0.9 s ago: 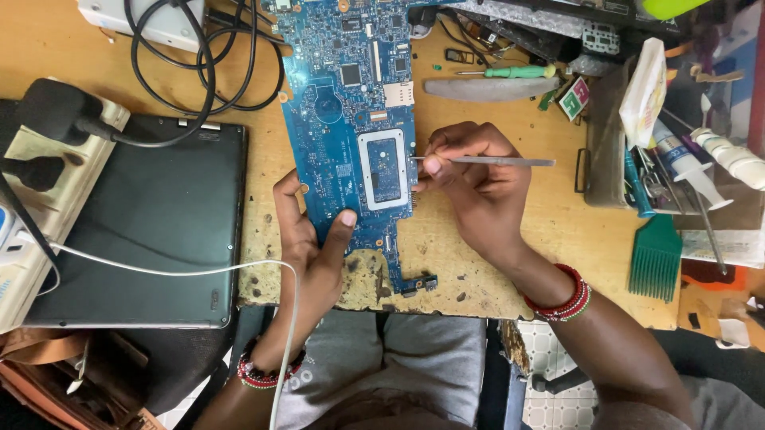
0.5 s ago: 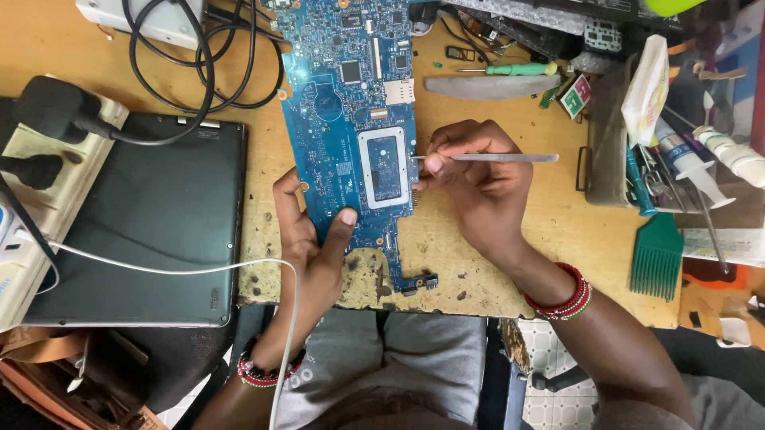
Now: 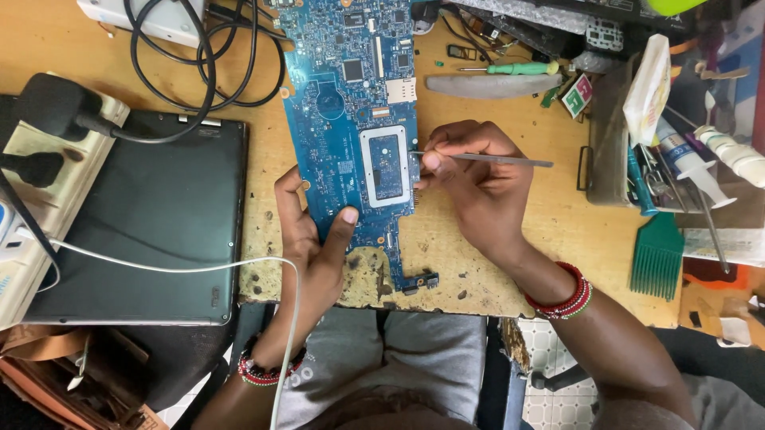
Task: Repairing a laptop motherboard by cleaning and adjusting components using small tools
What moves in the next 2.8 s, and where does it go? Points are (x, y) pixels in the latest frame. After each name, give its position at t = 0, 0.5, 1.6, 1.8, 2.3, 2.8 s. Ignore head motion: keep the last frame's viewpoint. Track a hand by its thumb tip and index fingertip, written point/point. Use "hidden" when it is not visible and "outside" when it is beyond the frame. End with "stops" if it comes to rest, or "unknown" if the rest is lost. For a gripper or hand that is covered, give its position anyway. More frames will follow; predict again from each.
right hand: (432, 155)/(443, 153) (433, 154)/(443, 153) (431, 158)/(443, 155) (434, 157)/(445, 156) (429, 159)/(444, 157) (423, 169)/(442, 166)

